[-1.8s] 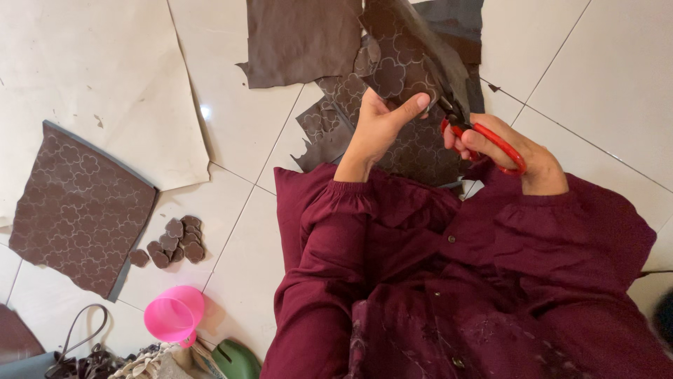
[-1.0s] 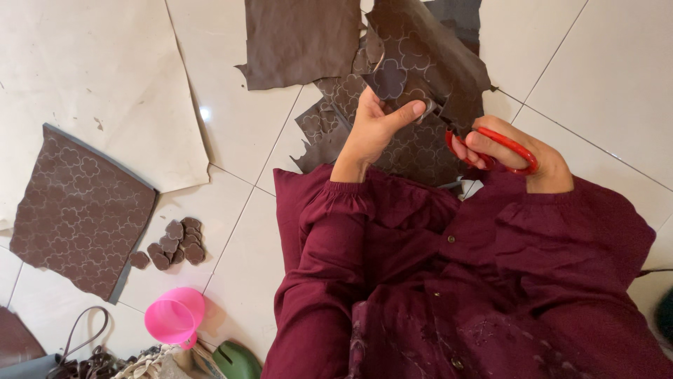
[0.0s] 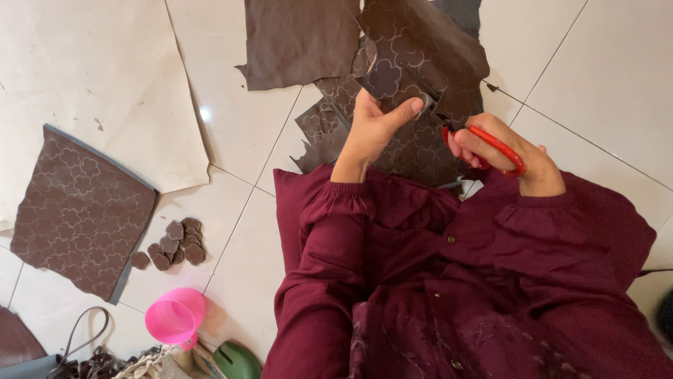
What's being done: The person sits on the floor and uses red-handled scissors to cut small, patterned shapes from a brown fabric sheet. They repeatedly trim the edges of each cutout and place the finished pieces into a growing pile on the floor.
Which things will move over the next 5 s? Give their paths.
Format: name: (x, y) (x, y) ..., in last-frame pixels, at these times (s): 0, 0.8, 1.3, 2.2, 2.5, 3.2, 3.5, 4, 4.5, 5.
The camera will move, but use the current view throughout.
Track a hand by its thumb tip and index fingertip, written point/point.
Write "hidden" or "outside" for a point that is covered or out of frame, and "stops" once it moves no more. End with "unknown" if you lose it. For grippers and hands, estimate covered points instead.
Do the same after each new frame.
red-handled scissors: (450, 124) (446, 122) (445, 123) (488, 140) (487, 145) (464, 145) (457, 142) (461, 144) (466, 150) (454, 142)
brown flower-patterned fabric sheet: (423, 55) (421, 52) (379, 50) (422, 73) (431, 76) (455, 84) (464, 77) (472, 75) (473, 87) (461, 76)
left hand: (418, 103)/(409, 74) (415, 101)/(405, 70) (383, 73)/(361, 56) (410, 105)/(419, 84) (412, 115)/(419, 90) (416, 132)/(429, 76) (415, 128)/(423, 72) (414, 134)/(428, 78) (412, 141)/(433, 85) (414, 131)/(429, 73)
right hand: (460, 135)/(467, 159) (454, 134)/(464, 155) (448, 135)/(445, 157) (489, 154)/(490, 174) (482, 158)/(495, 175) (462, 166)/(467, 174) (472, 164)/(460, 174) (475, 161)/(474, 179) (472, 169)/(479, 181) (463, 157)/(469, 178)

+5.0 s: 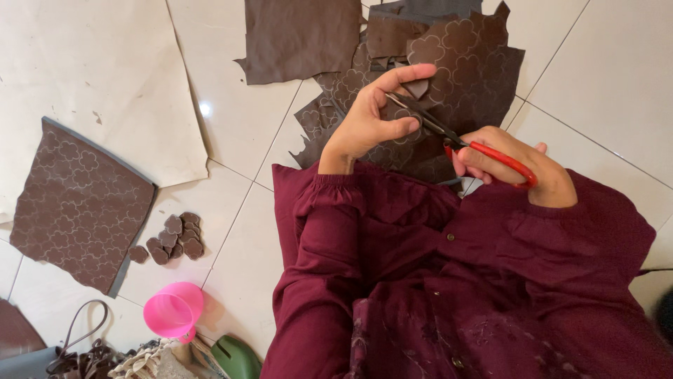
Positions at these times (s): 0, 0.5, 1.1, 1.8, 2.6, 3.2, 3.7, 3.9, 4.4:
red-handled scissors: (454, 139) (472, 97) (489, 79) (460, 91) (437, 110) stops
brown flower-patterned fabric sheet: (463, 72) (409, 119) stops
small brown fabric flower cutout: hidden (411, 91) (443, 117) (402, 79) (412, 80) (410, 80) (406, 81) stops
left hand: (414, 127)/(430, 69) (414, 85)/(378, 31) (441, 125)/(446, 107) (408, 82)/(403, 70) (416, 81)/(407, 71) (418, 81)/(406, 70) (414, 83)/(402, 65) stops
right hand: (463, 154)/(469, 175) (456, 124)/(451, 121) (461, 97)/(465, 96) (447, 105)/(438, 108) (431, 122)/(422, 129) (440, 118)/(430, 138) (444, 120)/(444, 144) (444, 127)/(441, 145) (438, 124)/(445, 146)

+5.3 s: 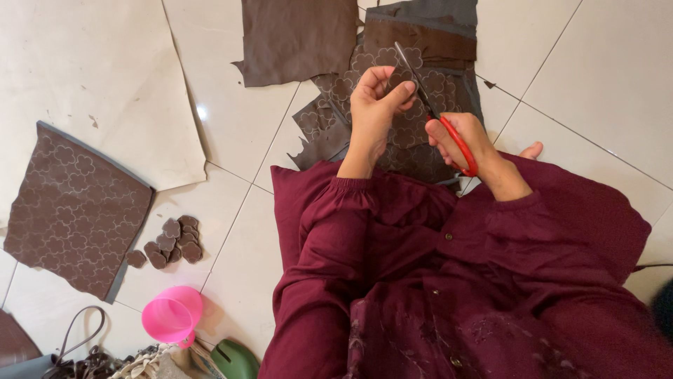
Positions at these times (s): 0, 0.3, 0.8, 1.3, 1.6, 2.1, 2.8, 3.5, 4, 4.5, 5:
red-handled scissors: (434, 114) (444, 109) (440, 110) (440, 110) (438, 109) (439, 109) (458, 101) (446, 113) (444, 114) (444, 113) (438, 111)
left hand: (409, 84)/(399, 72) (406, 81)/(404, 77) (417, 88)/(414, 89) (417, 88)/(415, 89) (418, 88)/(414, 89) (418, 87)/(412, 89) (411, 91)/(402, 77) (414, 88)/(412, 87) stops
right hand: (429, 122)/(437, 144) (435, 126)/(432, 121) (432, 130)/(430, 125) (445, 125)/(438, 137) (444, 124)/(437, 139) (447, 121)/(440, 140) (451, 116)/(447, 123) (440, 133)/(436, 128) (459, 125)/(431, 135) (454, 125)/(437, 140) (447, 125)/(434, 138)

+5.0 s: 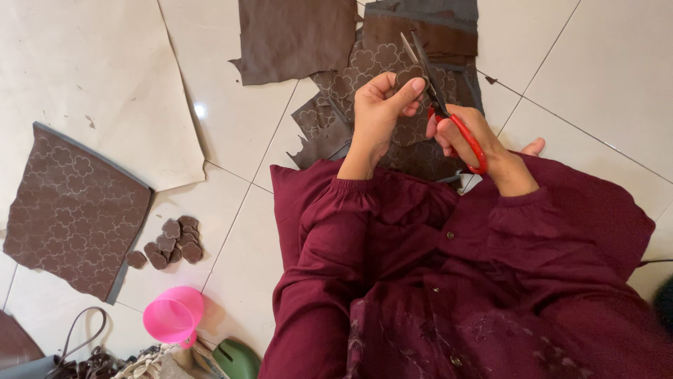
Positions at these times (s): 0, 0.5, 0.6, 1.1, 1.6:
red-handled scissors: (440, 107) (450, 108) (452, 108) (460, 109) (461, 110)
right hand: (448, 122)/(435, 135) (458, 120)/(451, 137) (461, 121)/(455, 138) (466, 123)/(465, 142) (465, 123)/(467, 144)

